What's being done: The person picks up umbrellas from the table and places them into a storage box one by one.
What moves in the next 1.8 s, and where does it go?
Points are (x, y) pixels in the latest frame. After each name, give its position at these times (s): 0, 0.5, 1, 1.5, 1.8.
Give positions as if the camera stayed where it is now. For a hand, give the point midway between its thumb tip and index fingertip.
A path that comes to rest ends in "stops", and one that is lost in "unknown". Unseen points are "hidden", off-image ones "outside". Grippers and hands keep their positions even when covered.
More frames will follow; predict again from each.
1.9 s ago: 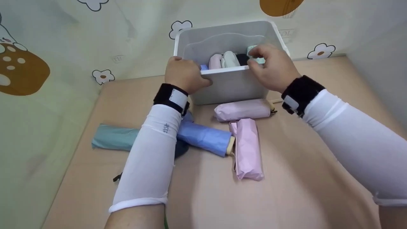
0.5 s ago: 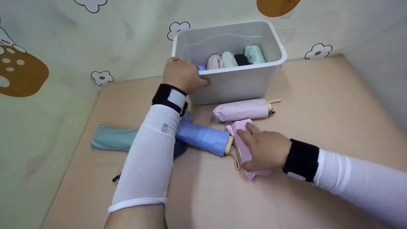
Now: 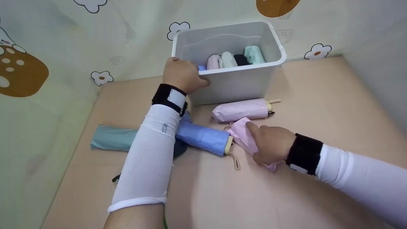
pink folded umbrella: (251, 141) (250, 123) (247, 82) (242, 50) hidden
right hand: (250, 142) (250, 125) (253, 89) (248, 56) unknown

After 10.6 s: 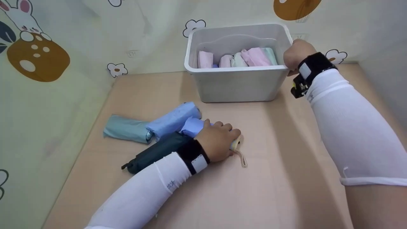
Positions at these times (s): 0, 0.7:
blue umbrella with cream handle: (205, 131) (208, 90)
left hand: (233, 145) (232, 111)

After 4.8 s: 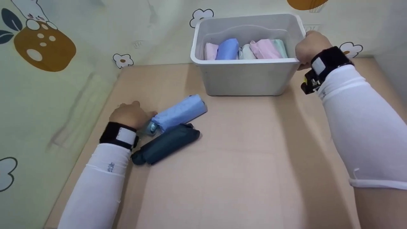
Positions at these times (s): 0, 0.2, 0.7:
teal green folded umbrella: (144, 128) (128, 112) (137, 104)

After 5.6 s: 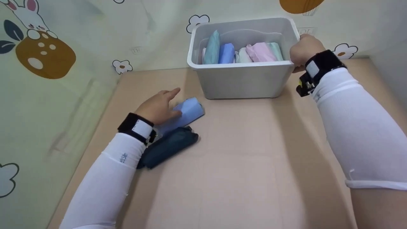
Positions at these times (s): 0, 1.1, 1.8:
light blue folded umbrella: (181, 114) (179, 110) (199, 87)
left hand: (178, 102) (173, 111) (192, 91)

